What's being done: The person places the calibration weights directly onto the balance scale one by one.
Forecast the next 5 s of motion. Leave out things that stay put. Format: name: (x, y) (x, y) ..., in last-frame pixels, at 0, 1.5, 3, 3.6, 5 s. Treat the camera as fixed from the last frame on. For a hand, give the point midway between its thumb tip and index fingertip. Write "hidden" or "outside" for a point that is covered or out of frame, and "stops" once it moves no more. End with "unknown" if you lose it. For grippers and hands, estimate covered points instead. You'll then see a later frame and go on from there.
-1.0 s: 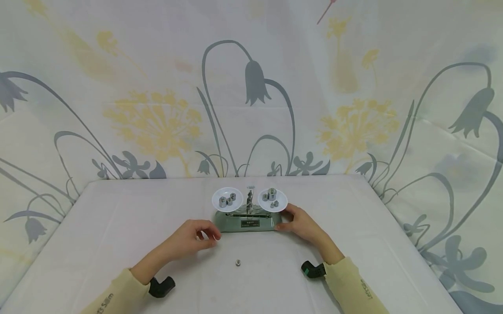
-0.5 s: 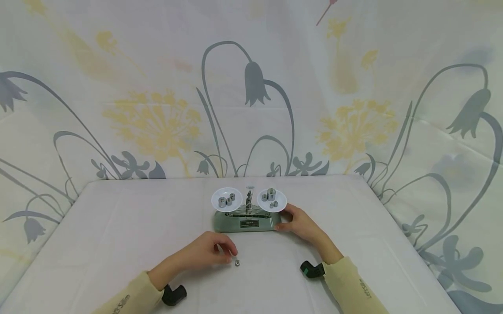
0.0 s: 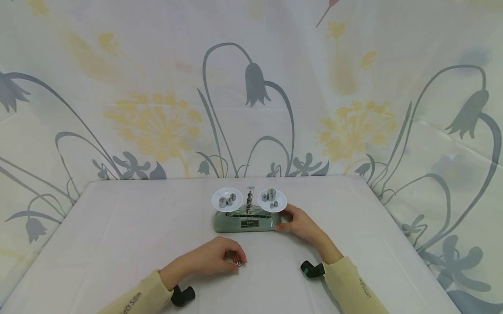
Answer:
small silver calibration weight: (239, 263) (234, 258) (211, 226) (216, 213) (222, 204)
left hand: (245, 265) (238, 260) (214, 226) (220, 215) (225, 205)

